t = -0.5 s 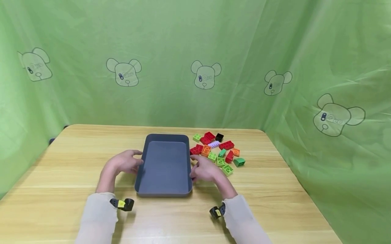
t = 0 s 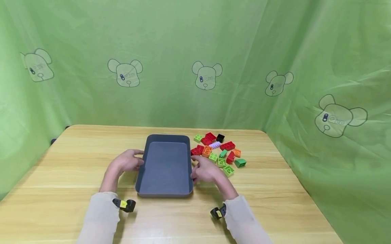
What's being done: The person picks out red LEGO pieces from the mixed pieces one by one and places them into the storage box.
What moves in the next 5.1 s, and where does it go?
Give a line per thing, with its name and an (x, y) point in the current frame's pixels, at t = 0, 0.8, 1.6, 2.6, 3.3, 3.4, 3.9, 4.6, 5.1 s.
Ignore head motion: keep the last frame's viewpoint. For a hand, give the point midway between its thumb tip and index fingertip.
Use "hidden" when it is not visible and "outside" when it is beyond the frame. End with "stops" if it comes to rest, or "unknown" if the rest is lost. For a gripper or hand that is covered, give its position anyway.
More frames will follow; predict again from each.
right hand: (201, 164) (201, 165) (202, 165) (202, 165) (213, 137) (215, 134) (205, 144) (202, 152) (203, 151)

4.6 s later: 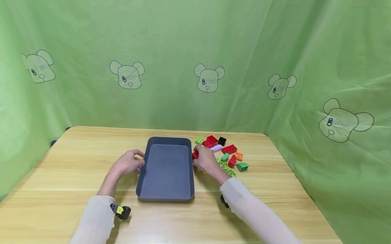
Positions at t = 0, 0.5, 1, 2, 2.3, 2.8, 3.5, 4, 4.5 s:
tall red LEGO brick: (195, 155) (196, 155) (188, 137) (155, 143) (156, 146) (156, 147) (159, 149) stops
right hand: (204, 155) (205, 154) (198, 138) (167, 144) (168, 146) (168, 147) (188, 129) (220, 125) (233, 139)

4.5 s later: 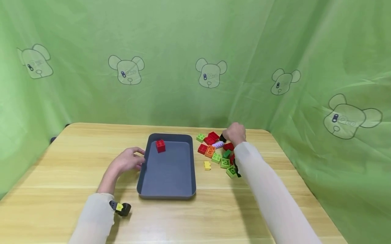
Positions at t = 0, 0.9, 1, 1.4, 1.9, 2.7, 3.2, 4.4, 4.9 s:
long red LEGO brick: (229, 146) hidden hidden hidden hidden (217, 128) (197, 129) (176, 147) (176, 147)
right hand: (235, 136) (238, 143) (238, 143) (236, 142) (237, 141) (227, 132) (211, 132) (189, 146) (189, 147)

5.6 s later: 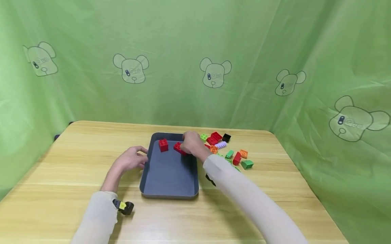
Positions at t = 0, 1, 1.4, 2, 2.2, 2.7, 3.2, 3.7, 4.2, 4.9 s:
right hand: (193, 141) (210, 143) (213, 148) (213, 149) (213, 149) (210, 148) (209, 148) (212, 144) (200, 138) (171, 149)

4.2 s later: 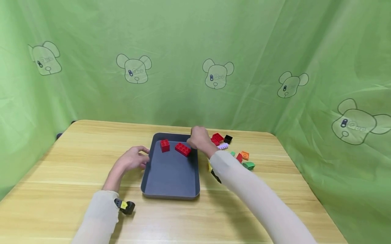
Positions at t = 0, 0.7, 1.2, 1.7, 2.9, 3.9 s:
right hand: (201, 139) (173, 149) (166, 157) (166, 158) (187, 138) (219, 136)

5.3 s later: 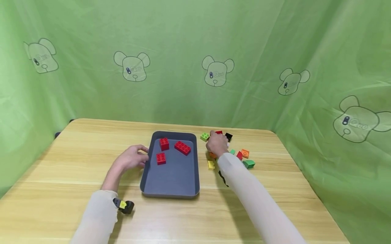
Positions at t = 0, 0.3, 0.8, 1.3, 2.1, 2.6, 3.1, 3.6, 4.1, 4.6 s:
red LEGO brick: hidden hidden hidden (196, 131) (174, 152) (175, 156) (176, 157) (179, 158) stops
right hand: (220, 139) (220, 139) (218, 134) (207, 131) (185, 151) (187, 157) (186, 156) (199, 130) (223, 126) (225, 135)

